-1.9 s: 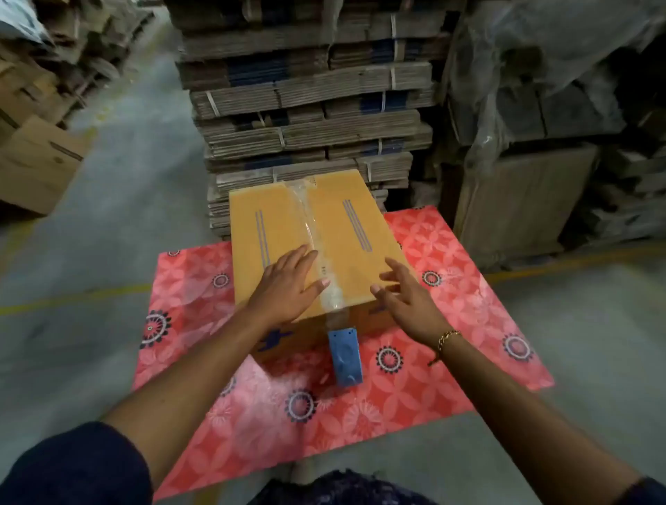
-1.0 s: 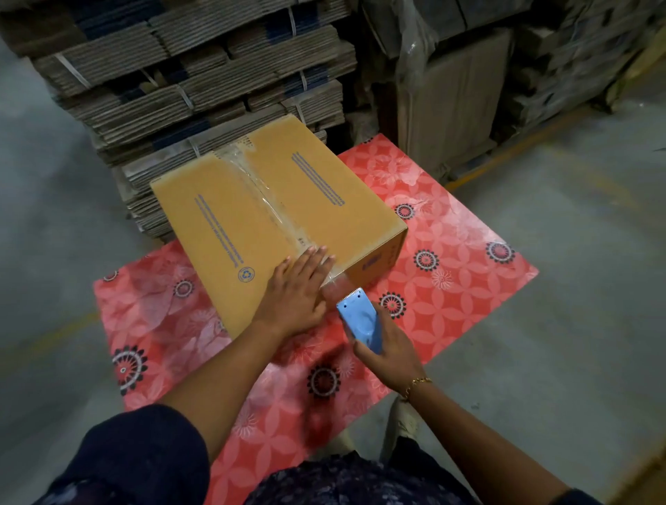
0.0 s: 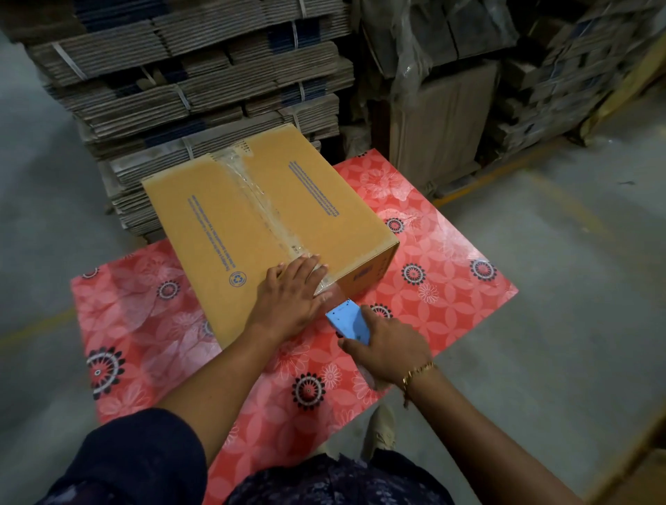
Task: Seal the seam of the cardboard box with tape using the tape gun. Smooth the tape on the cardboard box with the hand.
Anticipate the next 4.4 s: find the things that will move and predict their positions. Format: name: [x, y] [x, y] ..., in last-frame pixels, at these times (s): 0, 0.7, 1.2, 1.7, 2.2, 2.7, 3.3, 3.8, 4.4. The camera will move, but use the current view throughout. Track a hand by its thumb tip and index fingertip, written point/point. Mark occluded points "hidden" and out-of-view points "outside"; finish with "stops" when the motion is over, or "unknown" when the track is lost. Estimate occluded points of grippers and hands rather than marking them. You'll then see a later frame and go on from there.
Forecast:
blue tape gun with tape roll: [352, 325] [351, 351] [353, 358] stops
left hand: [324, 293]/[318, 268] [323, 295]/[320, 267] [324, 292]/[318, 266] [320, 294]/[320, 267] [318, 304]/[332, 295] [311, 302]/[322, 297] [328, 289]/[312, 264] [316, 299]/[310, 264] [331, 303]/[295, 262]
right hand: [343, 337]/[364, 304] [369, 372]/[351, 334] [354, 301]/[354, 313] [341, 298]/[343, 305] [339, 299]/[341, 306] [333, 294]/[336, 299] [343, 301]/[345, 303] [336, 290]/[329, 256] [337, 285]/[322, 249]

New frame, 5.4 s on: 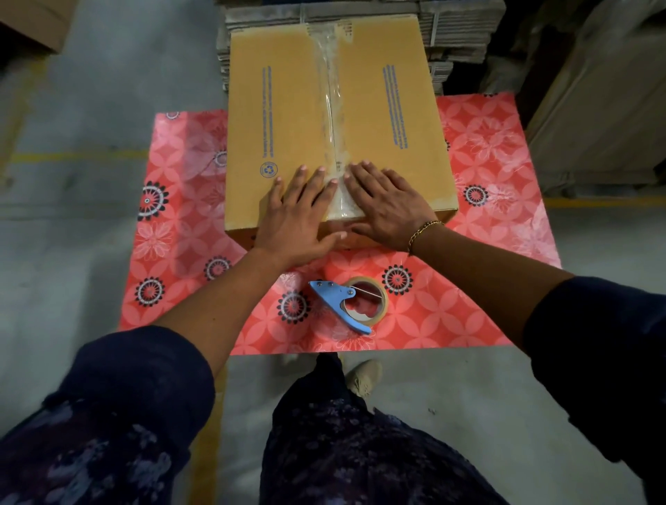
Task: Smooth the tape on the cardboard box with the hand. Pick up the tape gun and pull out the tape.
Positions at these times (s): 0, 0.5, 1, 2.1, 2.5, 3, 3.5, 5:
brown cardboard box: [335, 130] [335, 130] [335, 130] [335, 130] [335, 130] [335, 130] [322, 140] [210, 146]
left hand: [339, 232]/[328, 181] [322, 240]/[328, 183] [340, 216]/[329, 183] [325, 237]/[327, 185] [335, 223]/[331, 181] [294, 219]/[279, 177] [228, 183]/[225, 187] [313, 259]/[315, 253]
right hand: [347, 223]/[351, 174] [366, 229]/[351, 175] [348, 220]/[349, 174] [364, 232]/[349, 179] [345, 219]/[347, 175] [389, 204]/[400, 168] [400, 166]/[415, 182] [365, 311]/[383, 315]

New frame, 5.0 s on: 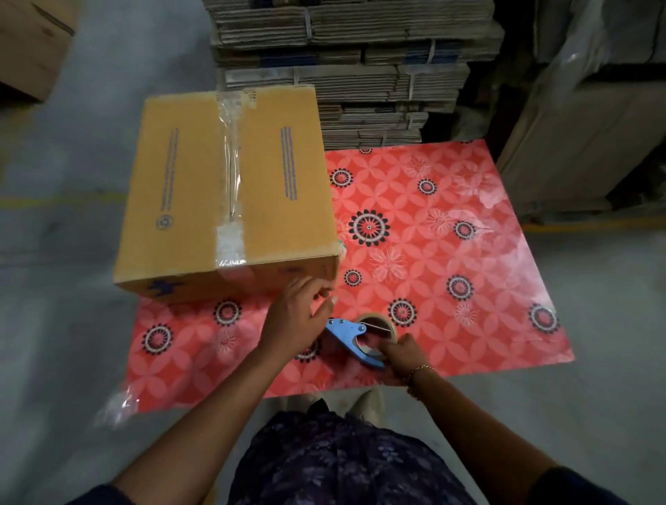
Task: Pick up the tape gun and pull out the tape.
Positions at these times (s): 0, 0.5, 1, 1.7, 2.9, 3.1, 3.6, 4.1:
blue tape gun with tape roll: [365, 339] [383, 305] [400, 222] [353, 190] [306, 203] [314, 208] [308, 213] [308, 213]
left hand: [331, 299]/[332, 293] [360, 289]/[416, 317] [377, 209]/[422, 214] [338, 187]/[376, 191] [295, 201]/[304, 201] [304, 199]/[304, 209] [283, 259]/[285, 247] [302, 267]/[302, 266]
right hand: [377, 344]/[392, 347] [402, 256]/[391, 236] [460, 298]/[438, 299] [389, 255]/[388, 274] [332, 274]/[328, 285] [325, 274]/[326, 282] [315, 280]/[313, 287] [314, 264]/[303, 276]

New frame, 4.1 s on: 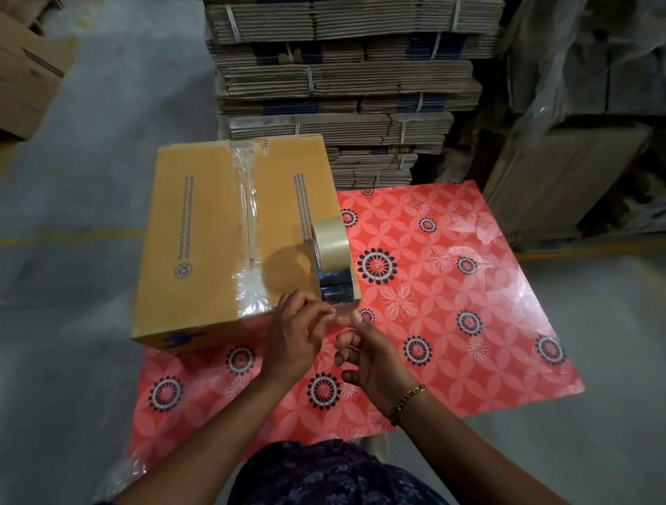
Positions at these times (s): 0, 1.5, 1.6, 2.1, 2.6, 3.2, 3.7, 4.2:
left hand: [330, 314]/[329, 312] [331, 315]/[331, 319] [331, 313]/[330, 317] [334, 309]/[329, 316] [336, 307]/[329, 313] [329, 302]/[342, 321] [335, 304]/[344, 325] [334, 302]/[343, 327]
right hand: [349, 314]/[335, 324] [355, 314]/[357, 316] [358, 313]/[357, 316] [358, 307]/[359, 304] [342, 302]/[341, 317] [342, 310]/[342, 319] [339, 299]/[342, 334] [339, 306]/[341, 328]

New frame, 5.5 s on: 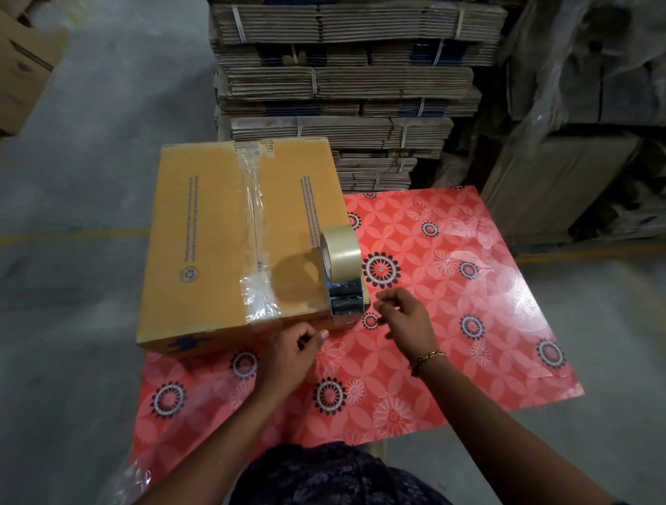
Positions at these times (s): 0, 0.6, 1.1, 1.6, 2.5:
blue tape gun with tape roll: [342, 268] [362, 262] [456, 270] [470, 259] [472, 257]
left hand: [326, 330]/[317, 345] [356, 267]/[363, 267] [415, 263]/[399, 251] [374, 271]/[362, 265] [374, 270]/[360, 268]
right hand: [381, 304]/[377, 300] [347, 292]/[367, 264] [444, 286]/[451, 273] [462, 269]/[463, 259] [469, 273]/[471, 276]

